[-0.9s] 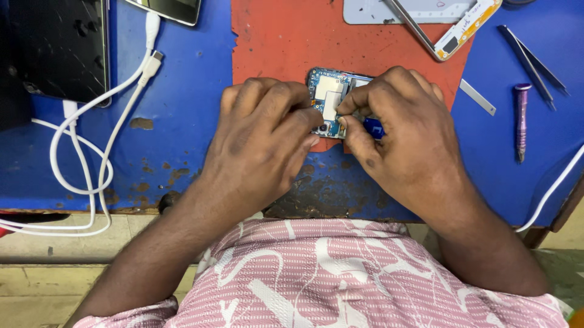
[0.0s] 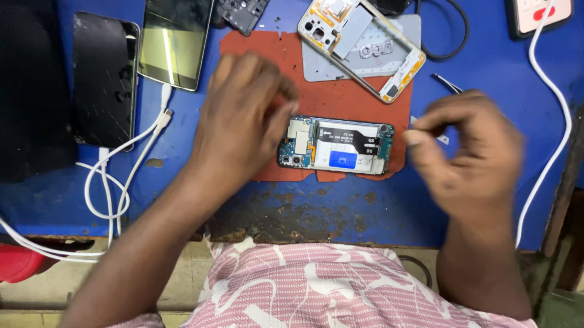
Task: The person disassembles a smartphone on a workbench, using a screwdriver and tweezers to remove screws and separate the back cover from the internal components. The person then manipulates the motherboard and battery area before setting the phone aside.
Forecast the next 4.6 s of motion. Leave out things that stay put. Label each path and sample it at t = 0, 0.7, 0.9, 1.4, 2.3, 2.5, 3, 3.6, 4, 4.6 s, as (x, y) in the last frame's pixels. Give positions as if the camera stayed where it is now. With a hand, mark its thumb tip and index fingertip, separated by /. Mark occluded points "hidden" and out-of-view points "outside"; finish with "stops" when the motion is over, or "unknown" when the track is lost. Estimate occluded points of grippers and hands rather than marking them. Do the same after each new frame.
metal tweezers: (449, 85) (464, 97) (468, 94) (407, 120) (359, 130) (359, 130) (359, 133) (357, 136) (364, 134) (440, 136)
left hand: (291, 108)/(284, 97) (254, 98)/(250, 99) (266, 143)/(263, 124) (288, 167)/(281, 124) (280, 164)/(281, 145) (280, 163)/(281, 145) (281, 162)/(280, 146) (284, 155)/(280, 141) (286, 147)/(283, 131) (286, 118)/(284, 115)
right hand: (409, 128)/(425, 122) (475, 116)/(485, 100) (484, 115)/(489, 106) (392, 136)/(403, 116) (335, 134)/(354, 123) (334, 132)/(355, 124) (335, 133)/(356, 125) (331, 139)/(354, 130) (341, 134)/(363, 125) (414, 131)/(437, 127)

